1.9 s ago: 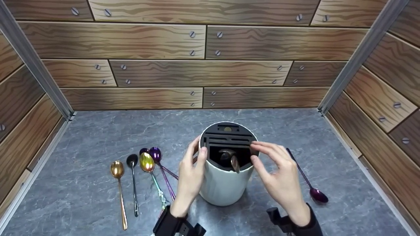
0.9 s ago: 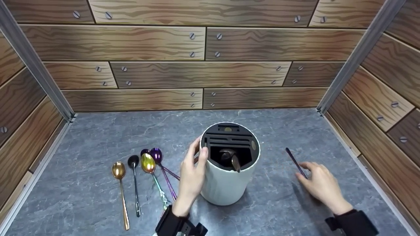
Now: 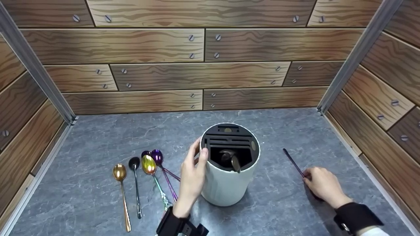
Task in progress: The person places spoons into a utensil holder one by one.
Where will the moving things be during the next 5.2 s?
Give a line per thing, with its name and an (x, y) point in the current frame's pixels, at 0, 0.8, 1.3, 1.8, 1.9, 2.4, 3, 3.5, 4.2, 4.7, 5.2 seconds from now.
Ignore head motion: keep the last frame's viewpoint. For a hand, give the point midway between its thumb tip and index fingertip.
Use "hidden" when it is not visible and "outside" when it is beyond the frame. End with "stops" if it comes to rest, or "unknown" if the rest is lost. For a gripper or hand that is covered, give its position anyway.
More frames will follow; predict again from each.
dark purple long-handled spoon: (303, 175) (287, 181) (289, 181) (285, 178) (286, 178) (289, 168) (288, 165) (291, 160) (292, 158) (306, 160) (309, 161)
right hand: (306, 180) (294, 183) (300, 183) (297, 176) (296, 175) (294, 173) (291, 167) (295, 153) (299, 155) (316, 156) (317, 159)

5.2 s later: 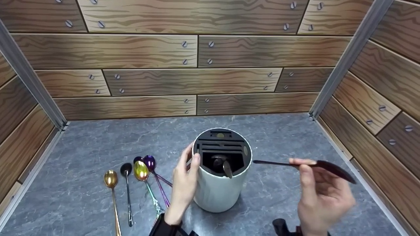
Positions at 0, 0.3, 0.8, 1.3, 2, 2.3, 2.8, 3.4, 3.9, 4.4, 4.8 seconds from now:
dark purple long-handled spoon: (299, 165) (283, 163) (259, 154) (248, 148) (240, 149) (238, 151) (237, 154) (231, 155) (223, 155) (214, 155) (214, 155)
right hand: (307, 164) (287, 161) (262, 155) (250, 156) (243, 158) (243, 160) (242, 159) (242, 160) (242, 160) (251, 148) (251, 145)

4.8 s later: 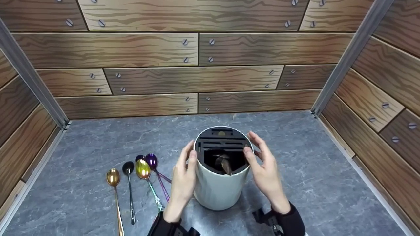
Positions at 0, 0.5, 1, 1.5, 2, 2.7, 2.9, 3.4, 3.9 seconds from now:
iridescent gold-green spoon with ornate handle: (151, 187) (151, 187) (151, 187) (151, 187) (152, 188) (146, 174) (146, 175) (148, 181) (149, 183)
left hand: (200, 148) (192, 147) (170, 162) (158, 180) (156, 182) (153, 182) (154, 182) (157, 185) (160, 178)

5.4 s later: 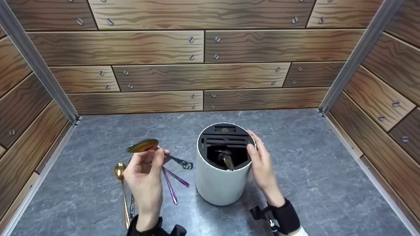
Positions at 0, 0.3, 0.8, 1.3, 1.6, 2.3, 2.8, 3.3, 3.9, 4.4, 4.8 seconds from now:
iridescent gold-green spoon with ornate handle: (162, 153) (161, 153) (175, 150) (191, 147) (200, 144) (210, 146) (219, 149) (224, 154) (224, 156) (223, 156) (226, 158)
left hand: (171, 150) (168, 151) (182, 149) (199, 147) (209, 148) (217, 152) (219, 157) (222, 160) (225, 160) (223, 158) (201, 150)

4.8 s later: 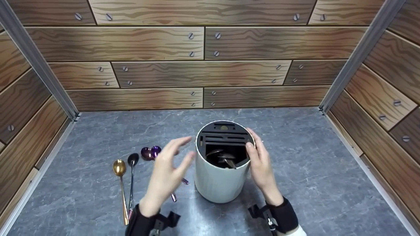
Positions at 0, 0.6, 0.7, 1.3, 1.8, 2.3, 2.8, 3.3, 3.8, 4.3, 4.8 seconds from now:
shiny violet long-handled spoon: (156, 151) (156, 151) (156, 151) (166, 176) (165, 175) (165, 175) (165, 174) (164, 175) (158, 172) (158, 171) (162, 152)
left hand: (200, 148) (172, 155) (171, 157) (168, 163) (168, 161) (167, 163) (165, 163) (166, 164) (168, 167) (169, 164) (168, 148)

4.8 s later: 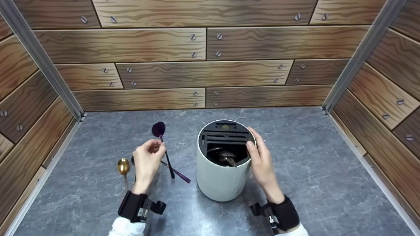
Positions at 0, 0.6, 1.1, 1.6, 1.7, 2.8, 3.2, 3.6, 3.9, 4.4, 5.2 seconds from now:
shiny violet long-handled spoon: (165, 151) (157, 144) (151, 144) (157, 139) (166, 136) (202, 128) (210, 132) (211, 133) (213, 136) (216, 142) (223, 151)
left hand: (170, 147) (164, 145) (158, 146) (167, 141) (175, 138) (212, 136) (219, 143) (219, 144) (220, 147) (221, 151) (223, 154)

